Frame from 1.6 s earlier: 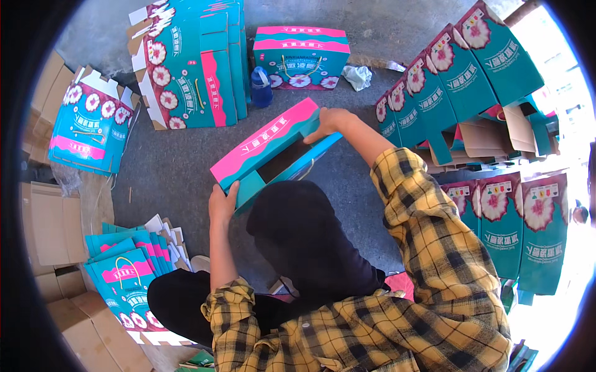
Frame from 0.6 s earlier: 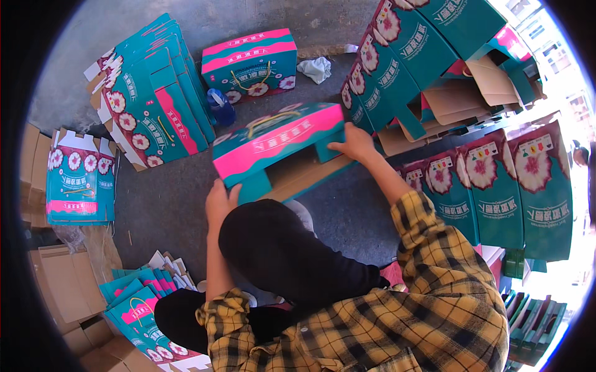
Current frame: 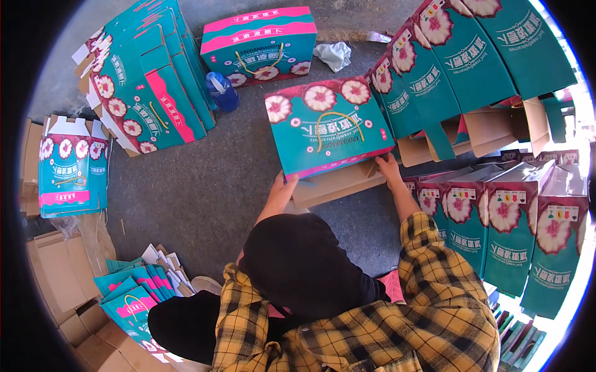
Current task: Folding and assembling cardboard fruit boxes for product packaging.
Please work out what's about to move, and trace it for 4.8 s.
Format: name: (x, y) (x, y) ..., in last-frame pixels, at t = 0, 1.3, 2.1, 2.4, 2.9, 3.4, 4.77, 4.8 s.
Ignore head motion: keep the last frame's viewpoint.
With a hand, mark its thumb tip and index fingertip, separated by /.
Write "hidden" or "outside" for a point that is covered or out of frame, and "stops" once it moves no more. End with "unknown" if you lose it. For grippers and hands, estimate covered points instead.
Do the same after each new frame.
teal and pink cardboard fruit box: (328, 133) (315, 116) stops
stack of assembled teal fruit boxes: (498, 228) (495, 235) (494, 235) (488, 229) (489, 223) (521, 285) stops
teal and pink cardboard fruit box: (133, 318) (133, 318) (133, 318) (133, 318) (133, 318) (133, 318) (161, 321) (160, 323)
left hand: (297, 172)/(288, 167) (331, 281)/(332, 242) (312, 289)/(313, 261) (309, 286)/(305, 263) (306, 283)/(303, 263) (292, 278)/(290, 262) (205, 329)/(205, 323) (203, 330)/(204, 324)
right hand: (376, 154)/(380, 150) (404, 225)/(406, 224) (416, 217)/(413, 219) (427, 208)/(426, 210) (424, 205)/(428, 202) (369, 185)/(362, 185) (244, 184)/(230, 167) (237, 196)/(222, 179)

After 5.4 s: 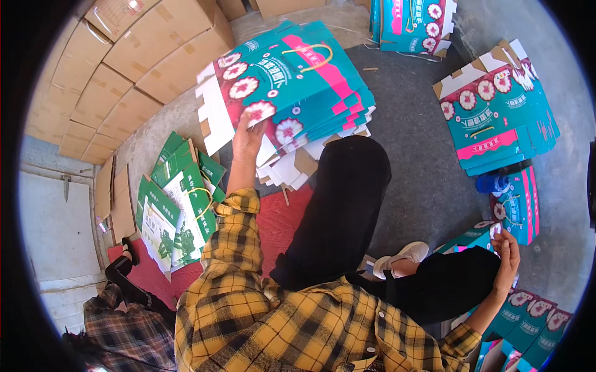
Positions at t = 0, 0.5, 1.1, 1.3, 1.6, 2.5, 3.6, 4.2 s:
teal and pink cardboard fruit box: (270, 79) (368, 14) (471, 150) (466, 167) (462, 173) (461, 179) (458, 189) (439, 187)
left hand: (247, 110)/(251, 108) (295, 54)/(296, 46) (449, 100)/(448, 94) (446, 113)/(446, 107) (443, 121)/(444, 119) (427, 100)/(409, 100) (477, 193)/(475, 157) (431, 196)/(443, 164)
right hand: (508, 239)/(505, 228) (503, 241)/(501, 232) (505, 253)/(507, 244) (536, 234)/(545, 222) (549, 207)/(545, 196) (508, 204)/(505, 208) (459, 194)/(459, 188) (470, 195)/(480, 196)

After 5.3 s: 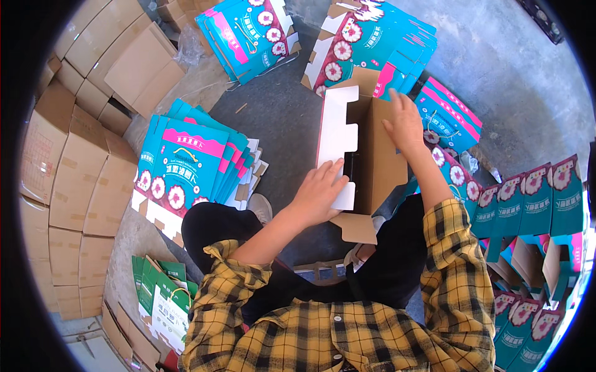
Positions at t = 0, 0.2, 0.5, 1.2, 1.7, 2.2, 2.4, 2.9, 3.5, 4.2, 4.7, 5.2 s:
teal and pink cardboard fruit box: (359, 153) (359, 155) (362, 158) (360, 157) (361, 157) (341, 157) (340, 156) (337, 151) (340, 153) (343, 183) (325, 132) (332, 161)
left hand: (335, 204)/(346, 176) (338, 206)/(347, 177) (350, 211)/(350, 180) (341, 211)/(339, 183) (378, 214)/(377, 190) (322, 201)/(323, 188) (316, 184)/(309, 171) (331, 185)/(321, 164) (332, 188)/(322, 167) (273, 176)/(290, 180) (251, 166)/(259, 156) (274, 183)/(277, 179)
right hand: (386, 112)/(392, 99) (379, 118)/(378, 113) (380, 116)/(383, 102) (382, 106)/(372, 99) (384, 110)/(376, 108) (391, 125)/(397, 134) (385, 120)/(391, 130) (364, 162)/(354, 138) (365, 157)/(361, 138) (387, 123)/(385, 140) (409, 108)/(393, 115) (391, 129)/(384, 139)

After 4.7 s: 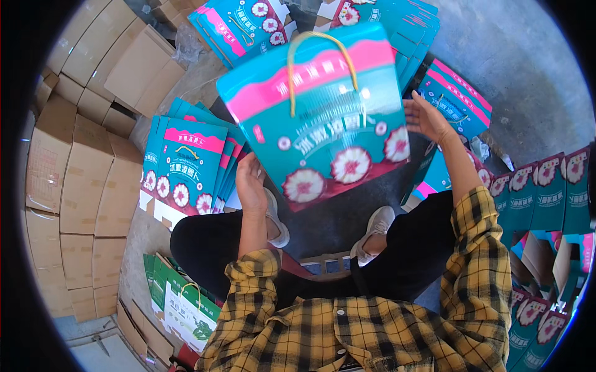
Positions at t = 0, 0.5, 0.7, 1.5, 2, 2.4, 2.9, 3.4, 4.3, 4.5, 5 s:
teal and pink cardboard fruit box: (321, 121) (332, 150) (343, 166) (342, 169) (345, 168) (340, 170) (339, 171) (345, 170) (348, 167) (376, 148) (465, 163)
left hand: (246, 160)/(254, 149) (273, 175)/(277, 171) (287, 177)/(284, 169) (310, 185)/(297, 176) (297, 185)/(291, 178) (288, 183)/(287, 178) (308, 192)/(288, 165) (308, 192)/(290, 164) (312, 185)/(294, 177) (338, 167)/(318, 156) (430, 160)/(425, 134)
right hand: (411, 91)/(395, 100) (394, 114)/(387, 125) (386, 123)/(386, 128) (375, 135)/(384, 137) (379, 123)/(386, 122) (380, 154)/(372, 125) (379, 155)/(372, 127) (398, 128)/(402, 133) (397, 156)/(409, 141) (434, 136)/(442, 116) (488, 202)/(502, 203)

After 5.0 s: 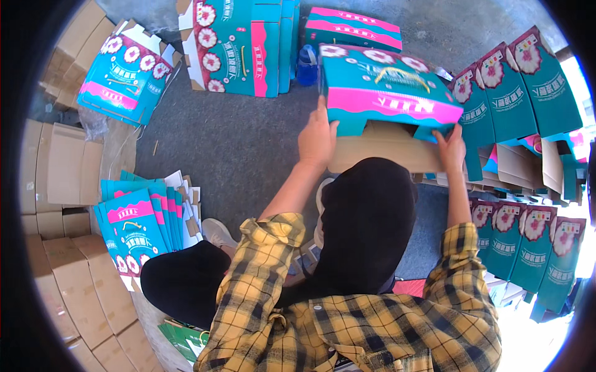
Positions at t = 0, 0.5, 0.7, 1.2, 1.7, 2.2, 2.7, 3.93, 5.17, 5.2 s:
teal and pink cardboard fruit box: (386, 102) (404, 115) (411, 114) (404, 115) stops
teal and pink cardboard fruit box: (133, 237) (133, 237) (133, 237) (133, 237) (133, 237) (150, 240) (133, 243) (222, 165) (237, 126) (236, 126)
left hand: (339, 122)/(320, 97) (364, 153)/(353, 126) (367, 157)/(351, 130) (315, 208)/(305, 185) (167, 273)/(171, 267) (178, 269)/(185, 260) (141, 279)/(142, 272) (156, 228)/(157, 215) (174, 193)/(174, 187) (184, 190)/(179, 184)
right hand: (435, 130)/(452, 124) (438, 161)/(447, 160) (441, 162)/(448, 163) (405, 186)/(410, 178) (366, 123)/(357, 105) (302, 140)/(295, 127) (302, 140)/(299, 129) (276, 70)/(283, 44) (240, 100)/(251, 98) (239, 100)/(251, 98)

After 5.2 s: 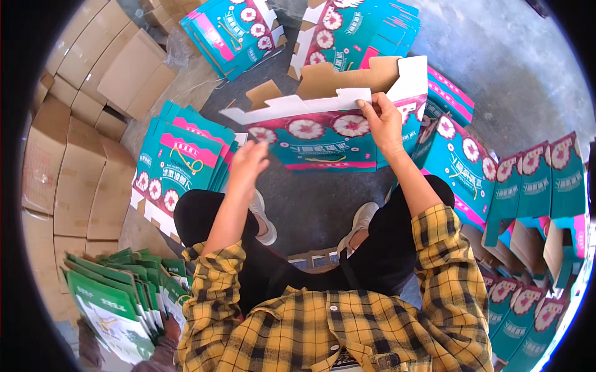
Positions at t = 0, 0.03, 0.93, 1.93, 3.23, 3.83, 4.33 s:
teal and pink cardboard fruit box: (331, 121) (329, 120) (320, 144) (330, 145) (340, 147) (339, 153) (330, 143)
left hand: (261, 141)/(254, 139) (272, 143)/(261, 139) (304, 151)/(289, 131) (306, 192)/(316, 163) (323, 209)/(323, 183) (341, 212)/(340, 189) (308, 185)/(312, 168)
right hand: (358, 101)/(365, 103) (357, 100)/(365, 103) (359, 103)/(376, 100) (358, 114)/(362, 118) (359, 90)/(363, 75) (365, 103)/(359, 101) (383, 112)/(389, 116)

